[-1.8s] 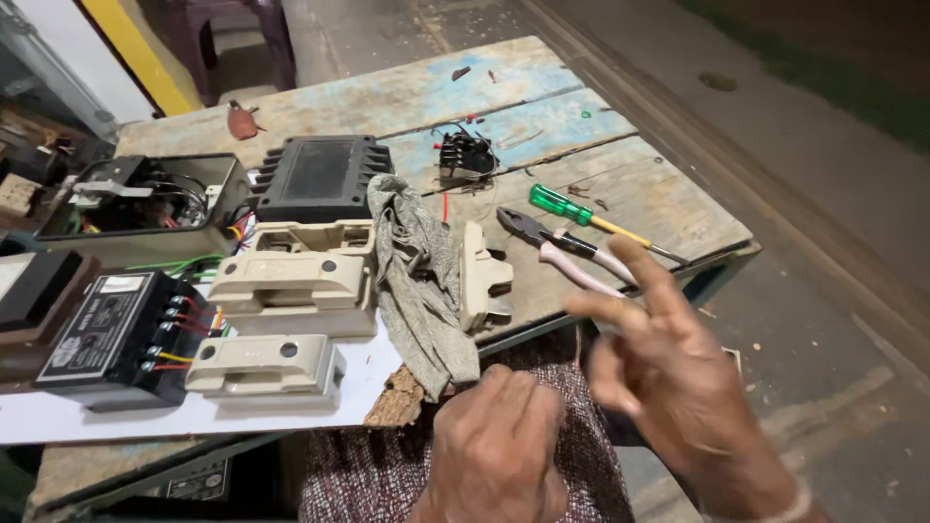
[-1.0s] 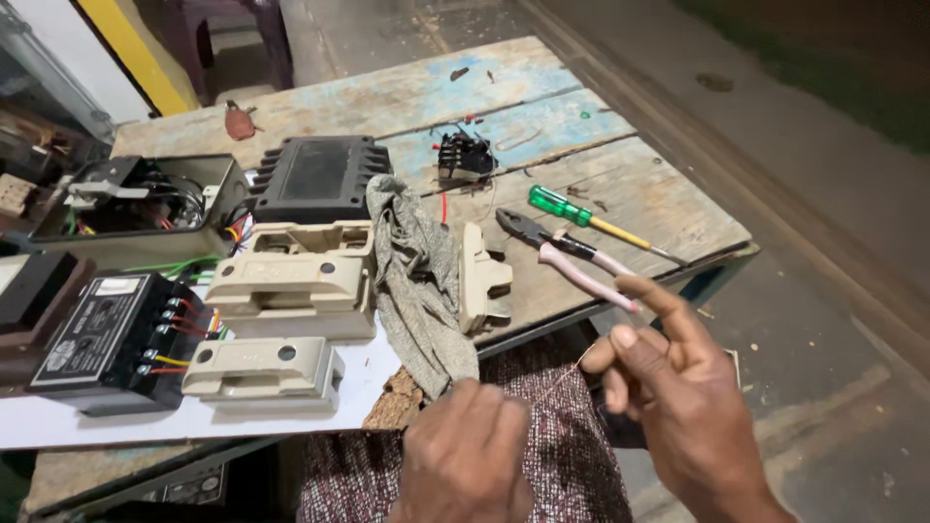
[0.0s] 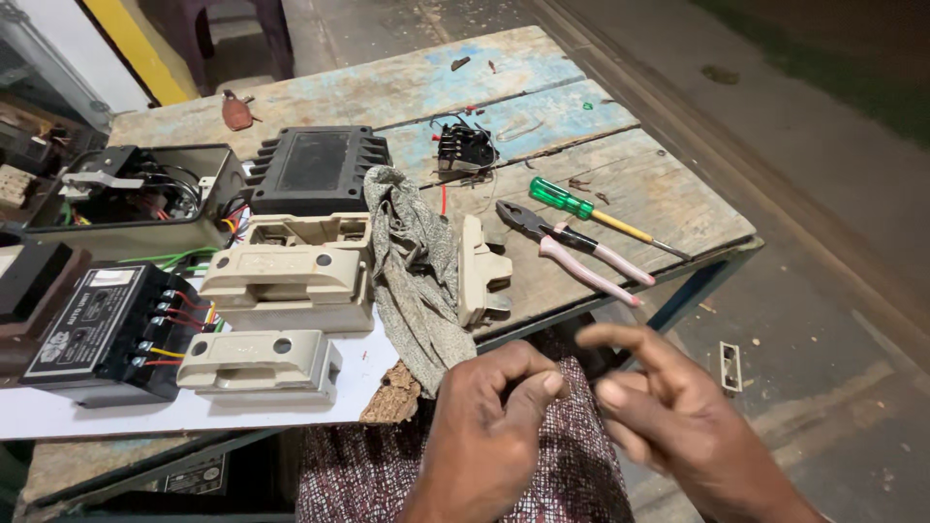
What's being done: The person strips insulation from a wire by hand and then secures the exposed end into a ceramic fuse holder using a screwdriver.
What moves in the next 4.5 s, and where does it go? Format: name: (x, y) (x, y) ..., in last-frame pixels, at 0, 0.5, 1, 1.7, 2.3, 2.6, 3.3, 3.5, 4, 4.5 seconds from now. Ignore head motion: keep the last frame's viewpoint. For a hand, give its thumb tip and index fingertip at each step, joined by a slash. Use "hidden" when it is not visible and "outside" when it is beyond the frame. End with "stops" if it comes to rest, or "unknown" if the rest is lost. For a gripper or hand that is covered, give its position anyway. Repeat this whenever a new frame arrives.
left hand: (554, 385)/(561, 410) (547, 410)/(552, 411) (542, 431)/(547, 423) (540, 417)/(540, 413) (554, 401)/(558, 417) (550, 415)/(551, 426) (544, 424)/(550, 424) (529, 425)/(546, 415) (561, 416)/(558, 374) (563, 400)/(559, 417)
right hand: (611, 382)/(591, 327) (610, 385)/(590, 341) (596, 376)/(574, 337) (586, 368)/(577, 328) (609, 374)/(574, 333) (595, 359)/(582, 309) (586, 371)/(580, 321) (588, 376)/(581, 337) (589, 365)/(575, 322) (628, 387)/(617, 332)

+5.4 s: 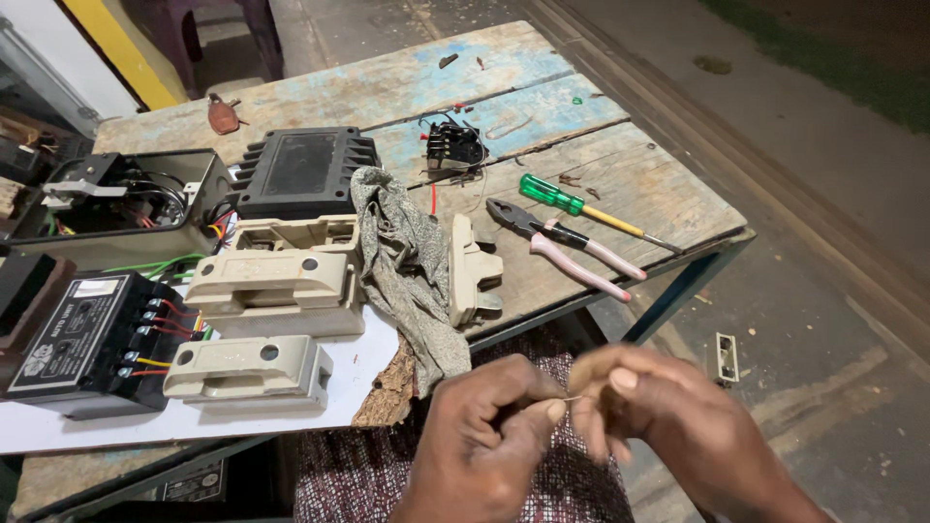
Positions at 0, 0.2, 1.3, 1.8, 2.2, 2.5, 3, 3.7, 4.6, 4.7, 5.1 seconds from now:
thin copper wire: (571, 400) (576, 400) (569, 401) (567, 398) (556, 393) (563, 393) (551, 388) (554, 389) (565, 391) stops
left hand: (542, 417)/(547, 435) (558, 414)/(554, 431) (552, 412)/(553, 419) (551, 408)/(555, 428) (538, 400)/(541, 415) (546, 404)/(548, 416) (535, 398)/(536, 409) (538, 398)/(538, 412) stops
right hand: (614, 407)/(590, 376) (592, 396)/(592, 359) (616, 405)/(589, 403) (593, 398)/(598, 398) (605, 412)/(620, 346) (580, 391)/(592, 373) (597, 397)/(604, 367) (590, 406)/(600, 359) (593, 388)/(598, 390) (610, 372)/(601, 409) (585, 404)/(604, 353)

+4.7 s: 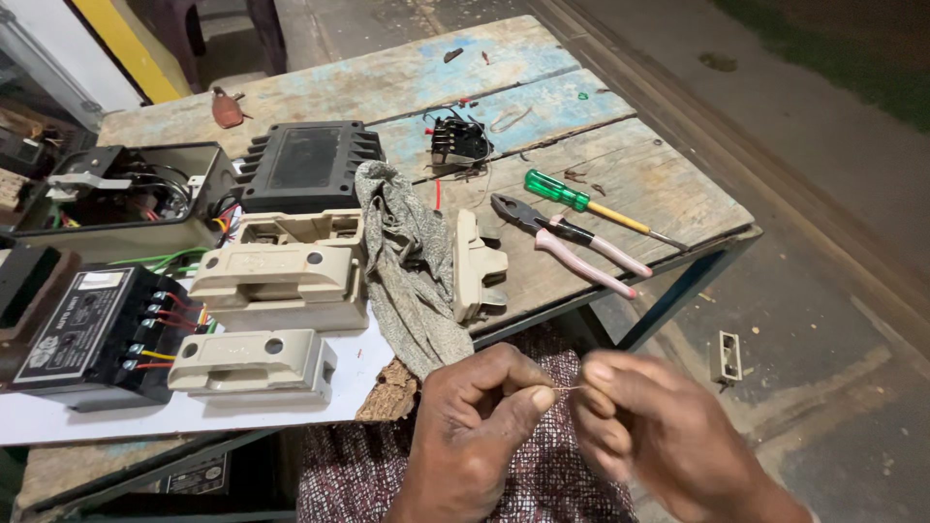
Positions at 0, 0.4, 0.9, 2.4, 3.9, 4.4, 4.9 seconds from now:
thin copper wire: (565, 388) (564, 388) (561, 386) hidden (570, 378) (581, 413) (568, 395)
left hand: (546, 394)/(548, 407) (544, 400)/(546, 410) (544, 396)/(543, 407) (518, 400)/(532, 418) (510, 392)/(518, 400) (509, 387)/(512, 411) (486, 394)/(502, 406)
right hand: (613, 370)/(603, 407) (588, 401)/(608, 350) (627, 375)/(614, 353) (605, 342)/(573, 365) (605, 348)/(589, 331) (623, 421)/(624, 467) (596, 368)/(573, 334)

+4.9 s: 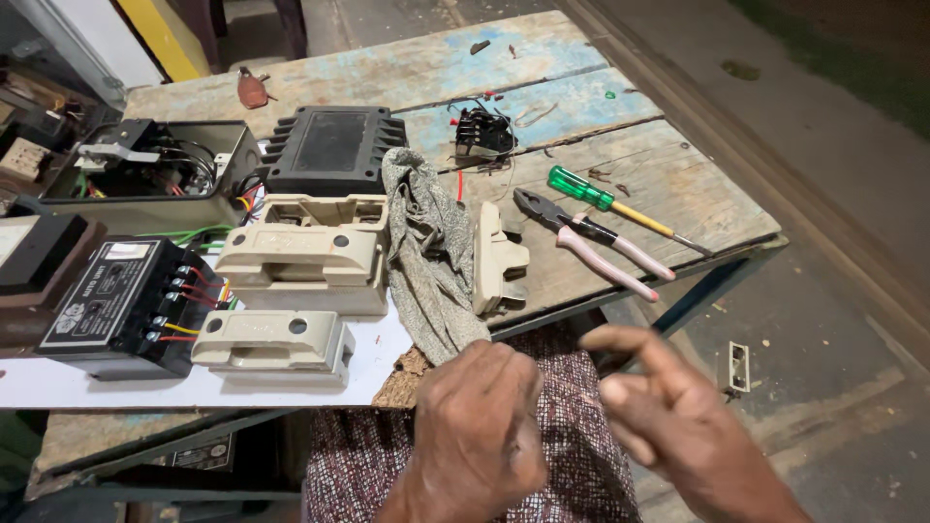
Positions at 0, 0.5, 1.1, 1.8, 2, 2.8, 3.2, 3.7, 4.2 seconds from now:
thin copper wire: (584, 395) (588, 385) (593, 374) hidden hidden hidden hidden (576, 379) (605, 365)
left hand: (502, 390)/(518, 402) (492, 406)/(508, 411) (472, 392)/(481, 399) (533, 405)/(548, 395) (538, 399)/(544, 404) (541, 389)/(541, 401) (549, 372)/(544, 396) (508, 381)/(511, 393) (409, 390)/(424, 368)
right hand: (614, 370)/(591, 335) (601, 368)/(578, 326) (611, 338)/(599, 306) (618, 358)/(587, 308) (595, 379)/(575, 336) (634, 349)/(602, 302) (621, 342)/(593, 297) (620, 348)/(610, 324) (619, 336)/(609, 306)

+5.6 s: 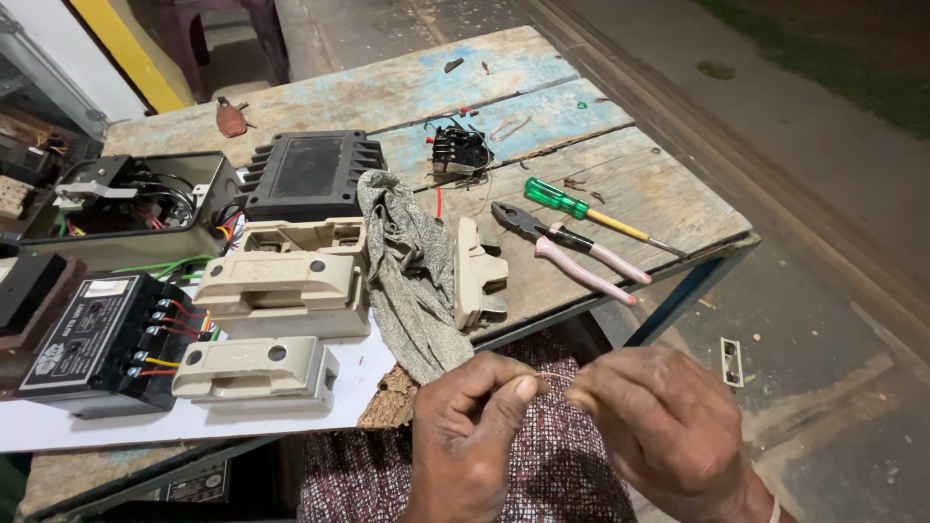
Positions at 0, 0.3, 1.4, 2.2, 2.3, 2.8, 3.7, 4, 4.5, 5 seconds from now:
cream ceramic fuse holder: (478, 273) (478, 273) (478, 273) (478, 251) (492, 250) (463, 290) (425, 300) (421, 306) stops
green-handled screwdriver with yellow shaft: (590, 215) (590, 215) (590, 215) (590, 215) (590, 215) (587, 200) (681, 186) (619, 267) (620, 301) (619, 319)
left hand: (530, 383)/(539, 395) (526, 385)/(537, 394) (415, 314)/(432, 320) (424, 271)/(432, 273) (448, 262)/(466, 264) (440, 263)/(488, 259) (424, 253)/(486, 262) (431, 256)/(488, 265) (430, 256)/(490, 267) (435, 258)/(486, 256)
right hand: (568, 394)/(591, 372) (608, 388)/(596, 381) (520, 286)/(538, 298) (478, 284)/(510, 243) (487, 294)/(520, 233) (578, 208)/(582, 180) (693, 155)/(775, 64) (641, 248)/(767, 136) (649, 298)/(718, 220) (660, 329)/(708, 263)

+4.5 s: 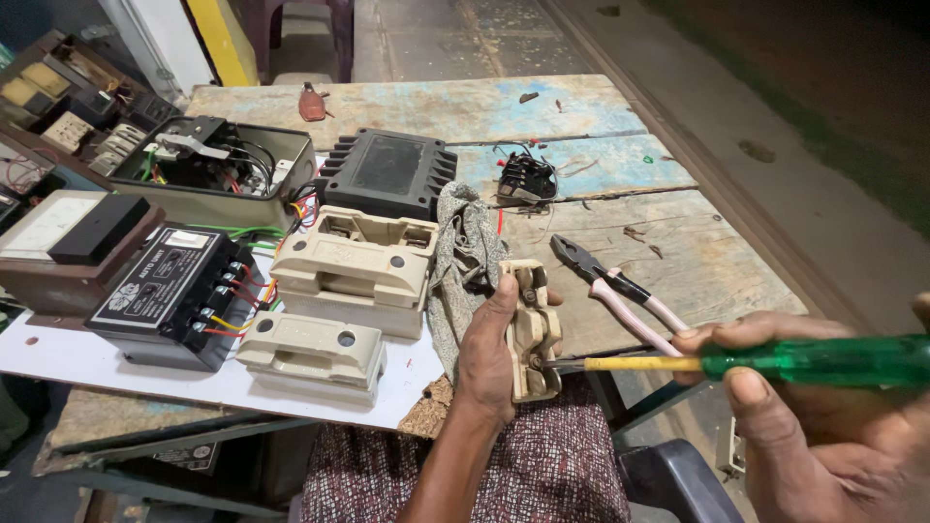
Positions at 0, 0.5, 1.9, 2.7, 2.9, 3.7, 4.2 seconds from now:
cream ceramic fuse holder: (530, 331) (532, 333) (542, 334) (529, 332) (527, 330) (536, 391) (542, 414)
green-handled screwdriver with yellow shaft: (706, 363) (708, 381) (709, 391) (763, 357) (748, 277) (567, 295) (573, 291)
left hand: (503, 278)/(552, 301) (507, 281)/(549, 289) (520, 280)/(559, 290) (502, 277)/(546, 296) (499, 279)/(550, 305) (511, 327)/(579, 355) (514, 355)/(584, 391)
right hand: (740, 366)/(826, 307) (751, 398)/(816, 346) (775, 431)/(811, 400) (789, 364)/(804, 346) (799, 311)/(808, 298) (588, 327)/(592, 302) (594, 365)/(580, 350)

